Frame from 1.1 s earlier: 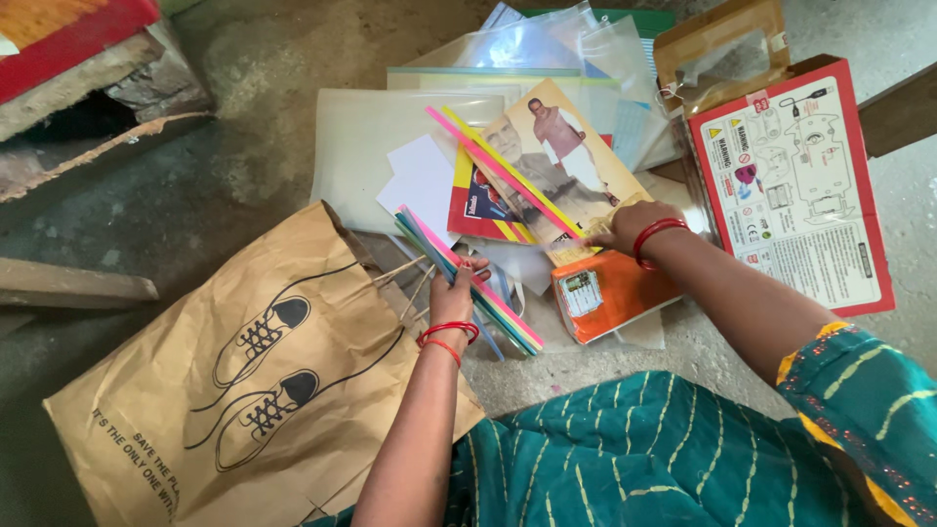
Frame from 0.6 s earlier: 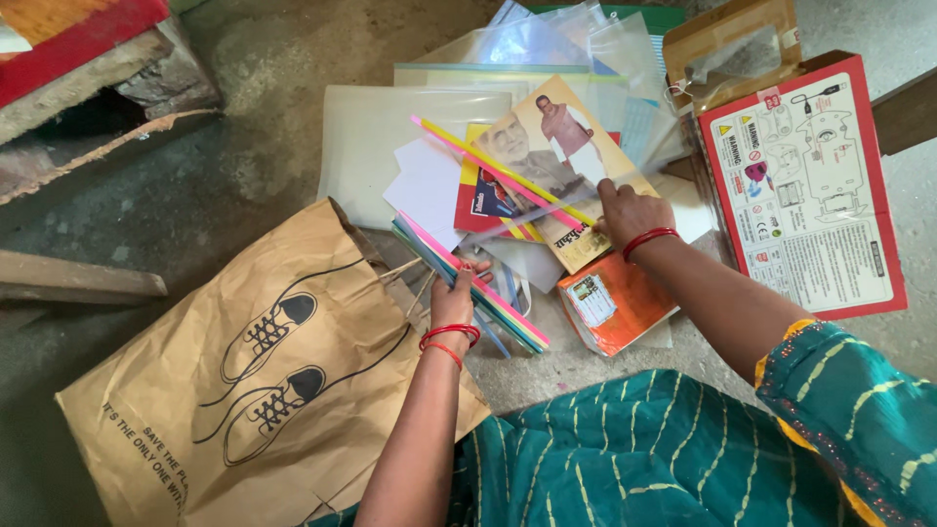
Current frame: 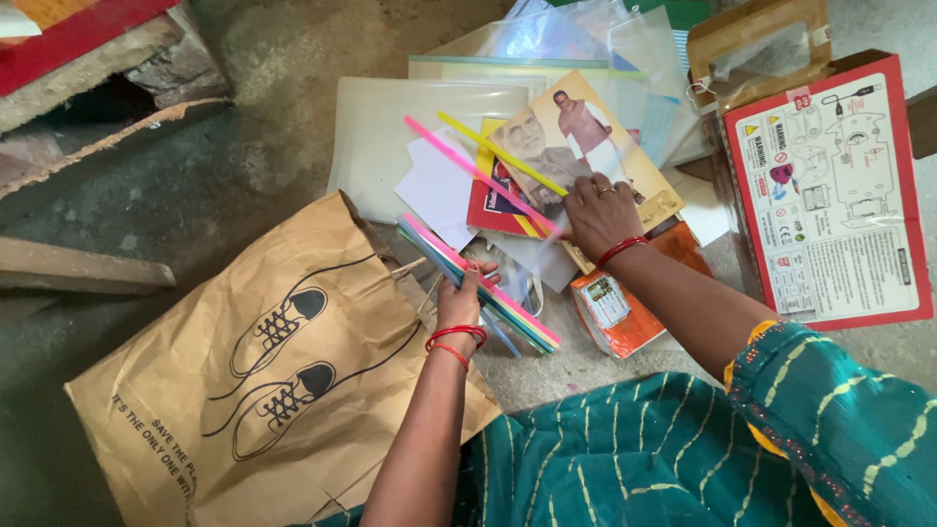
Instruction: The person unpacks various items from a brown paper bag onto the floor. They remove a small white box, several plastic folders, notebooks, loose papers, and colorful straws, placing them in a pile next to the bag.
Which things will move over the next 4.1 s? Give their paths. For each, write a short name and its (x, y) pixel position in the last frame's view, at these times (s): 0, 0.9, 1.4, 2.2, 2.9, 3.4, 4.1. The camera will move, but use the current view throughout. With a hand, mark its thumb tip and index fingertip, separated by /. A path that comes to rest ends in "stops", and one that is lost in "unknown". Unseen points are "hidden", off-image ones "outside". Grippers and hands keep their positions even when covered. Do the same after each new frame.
bundle of colorful straws: (479, 284) (482, 286) (448, 270) (446, 275) (432, 276) (460, 256) (499, 273)
yellow straw: (508, 158) (507, 195) (419, 226) (388, 210) (368, 223) (401, 172) hidden
pink straw: (482, 176) (475, 172) (475, 172) (477, 167) (427, 230) (439, 199) hidden
clear plastic straw: (549, 246) (578, 216) hidden hidden hidden hidden hidden
left hand: (473, 266)/(481, 265) (479, 269)/(485, 269) (447, 245)/(443, 238) (455, 239)/(453, 235) (433, 241)/(427, 244) (480, 228)/(472, 210) (531, 244)/(522, 255)
right hand: (563, 239)/(574, 203) (595, 224)/(601, 209) (521, 262)/(512, 246) (529, 271)/(519, 236) (496, 314)/(476, 286) (501, 304)/(505, 251) (494, 303)/(493, 278)

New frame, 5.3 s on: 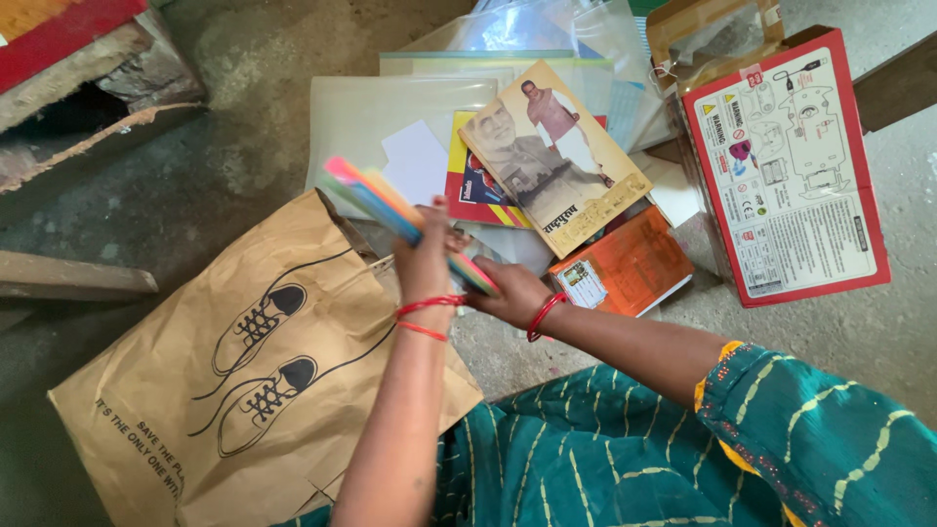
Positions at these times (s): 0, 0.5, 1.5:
bundle of colorful straws: (411, 227) (396, 217) (355, 245)
left hand: (438, 207)/(443, 219) (434, 213)/(439, 219) (368, 215)/(371, 221)
right hand: (465, 303)/(472, 278) (455, 305)/(461, 293) (478, 263)/(463, 274)

